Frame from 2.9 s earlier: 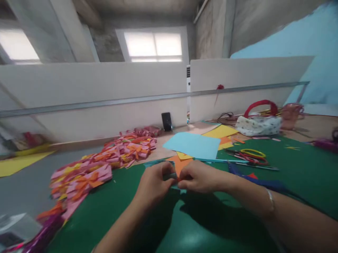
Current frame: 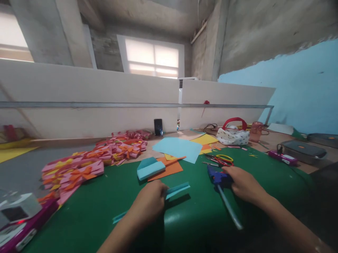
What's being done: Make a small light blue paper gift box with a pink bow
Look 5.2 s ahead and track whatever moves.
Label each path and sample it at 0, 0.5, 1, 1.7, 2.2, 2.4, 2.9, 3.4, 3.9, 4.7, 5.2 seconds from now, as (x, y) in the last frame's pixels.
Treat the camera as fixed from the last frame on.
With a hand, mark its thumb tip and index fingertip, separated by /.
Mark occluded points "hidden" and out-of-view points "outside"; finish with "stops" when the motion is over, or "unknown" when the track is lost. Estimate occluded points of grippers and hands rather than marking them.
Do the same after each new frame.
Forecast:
folded light blue paper strip: (167, 196) (126, 239) (132, 237) (133, 237) (133, 237) (167, 213) (144, 229) (148, 225) (151, 221) (144, 226) (128, 239)
blue hot glue gun: (220, 178) (232, 213) (214, 195) (209, 187) (201, 189) (199, 189) (197, 188) (180, 192) (194, 187) (179, 192) (152, 207)
left hand: (164, 192)/(170, 196) (165, 208)/(164, 217) (166, 208)/(166, 213) (166, 208)/(167, 214) (166, 207)/(167, 213) (162, 213)/(165, 214) (132, 232)/(141, 223) (139, 224)/(150, 213) (145, 218)/(154, 209) (127, 236)/(140, 231) (119, 239)/(135, 214)
right hand: (234, 183)/(220, 172) (234, 232)/(221, 213) (216, 210)/(214, 203) (208, 197)/(220, 205) (200, 199)/(209, 204) (197, 199)/(208, 204) (196, 197)/(206, 203) (178, 204)/(188, 204) (192, 197)/(203, 201) (178, 205)/(191, 205) (150, 224)/(162, 220)

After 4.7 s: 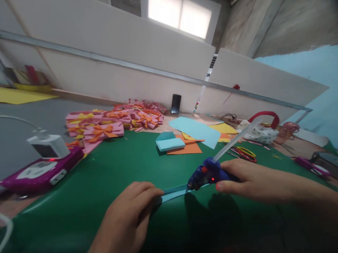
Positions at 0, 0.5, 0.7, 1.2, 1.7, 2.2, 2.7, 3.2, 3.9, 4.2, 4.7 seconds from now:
folded light blue paper strip: (170, 195) (154, 202) (150, 203) (167, 199) (163, 198) (165, 200) (160, 201) (163, 199) (173, 194) (174, 194) (170, 196)
blue hot glue gun: (209, 174) (180, 180) (174, 182) (171, 183) (198, 177) (166, 185) (191, 179) (196, 177) (213, 162) (253, 157) (261, 163)
left hand: (155, 200)/(165, 198) (146, 199)/(160, 181) (145, 198)/(158, 177) (145, 198)/(159, 179) (145, 196)/(158, 179) (144, 201)/(163, 180) (144, 198)/(156, 185) (145, 198)/(156, 184) (145, 198)/(156, 185) (147, 199)/(155, 187) (149, 201)/(154, 190)
right hand: (217, 187)/(222, 189) (188, 198)/(195, 196) (182, 200)/(189, 198) (178, 202)/(185, 199) (207, 193)/(212, 189) (173, 206)/(182, 200) (198, 195)/(205, 192) (203, 190)/(207, 187) (217, 177)/(215, 176) (259, 162)/(254, 158) (210, 178)/(205, 181)

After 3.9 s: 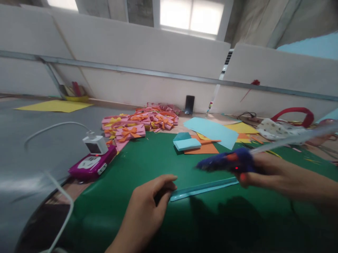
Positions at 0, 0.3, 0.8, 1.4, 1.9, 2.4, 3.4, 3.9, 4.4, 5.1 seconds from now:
folded light blue paper strip: (194, 190) (194, 190) (191, 191) (195, 190) (196, 190) (198, 189) (203, 189) (201, 190) (199, 192) (232, 176)
blue hot glue gun: (233, 162) (279, 158) (286, 166) stops
left hand: (169, 190)/(178, 180) (171, 192)/(177, 182) (172, 194)/(176, 184) (168, 203)/(181, 194) (185, 200)/(192, 194) (179, 197)/(185, 198) (202, 221)/(201, 193) unknown
right hand: (238, 177)/(236, 175) (287, 165)/(280, 160) (229, 178)/(224, 180) (231, 181)/(227, 185) (233, 182)/(226, 185) (234, 188)/(228, 189) (216, 201)/(211, 194) (238, 195)/(226, 184) (241, 192)/(227, 189) (244, 180)/(236, 181)

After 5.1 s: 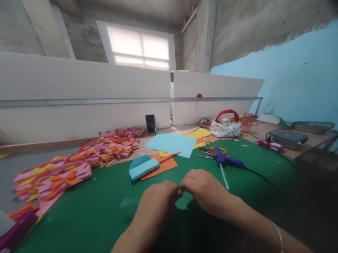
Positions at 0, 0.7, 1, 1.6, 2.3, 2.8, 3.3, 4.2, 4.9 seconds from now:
folded light blue paper strip: (181, 189) (151, 149) (142, 140) (141, 150) (144, 151) (144, 152) (143, 151) (134, 156) (129, 156)
blue hot glue gun: (224, 159) (224, 157) (226, 157) (226, 154) (219, 146) stops
small thread snips: hidden hidden hidden hidden hidden hidden (217, 155) (186, 134) (156, 156)
left hand: (178, 194)/(176, 203) (151, 160)/(150, 157) (148, 160)/(149, 158) (150, 166)/(148, 162) (151, 167)/(150, 163) (151, 166)/(150, 163) (151, 166)/(151, 163) (150, 165)/(151, 165) (146, 161)/(145, 162)
right hand: (191, 189)/(185, 193) (234, 163)/(226, 157) (236, 155)/(227, 151) (230, 159)/(232, 151) (218, 155)/(218, 157) (220, 148)/(220, 148) (219, 155)/(217, 157) (189, 139)/(187, 141) (150, 165)/(156, 168)

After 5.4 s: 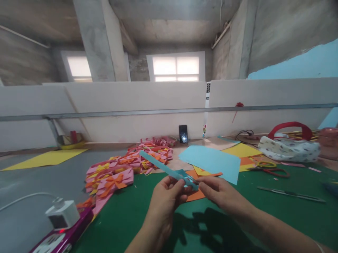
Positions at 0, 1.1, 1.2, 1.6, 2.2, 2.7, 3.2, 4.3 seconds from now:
folded light blue paper strip: (168, 171) (162, 172) (164, 172) (166, 173) (165, 172) (166, 173) (166, 176) (162, 183)
small thread snips: (194, 181) (194, 185) (194, 185) (194, 186) (194, 186) (194, 186) stops
left hand: (187, 179)/(185, 178) (184, 180)/(181, 178) (183, 180)/(181, 178) (189, 185)/(181, 178) (191, 185)/(185, 180) (193, 187)/(188, 183) (196, 192)/(190, 188) (198, 196)/(188, 190)
right hand: (197, 185)/(190, 185) (197, 192)/(188, 188) (198, 191)/(189, 189) (198, 193)/(189, 187) (198, 192)/(190, 188) (199, 192)/(190, 188) (199, 192)/(190, 190) (198, 195)/(191, 195)

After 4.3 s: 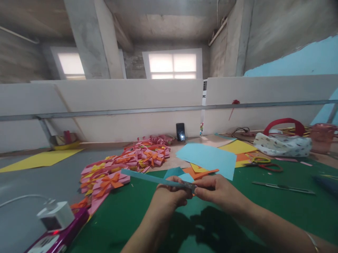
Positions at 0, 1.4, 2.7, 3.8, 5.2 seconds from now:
folded light blue paper strip: (158, 181) (168, 174) (163, 176) (173, 190) (176, 173)
small thread snips: (190, 186) (192, 184) (193, 182) (208, 164) (193, 175)
left hand: (194, 192)/(185, 187) (192, 187)/(192, 185) (194, 186)/(190, 186) (171, 186)/(173, 190) unknown
right hand: (194, 192)/(187, 191) (194, 191)/(186, 189) (195, 183)/(194, 195) (203, 172)/(204, 174) (195, 177)/(196, 186)

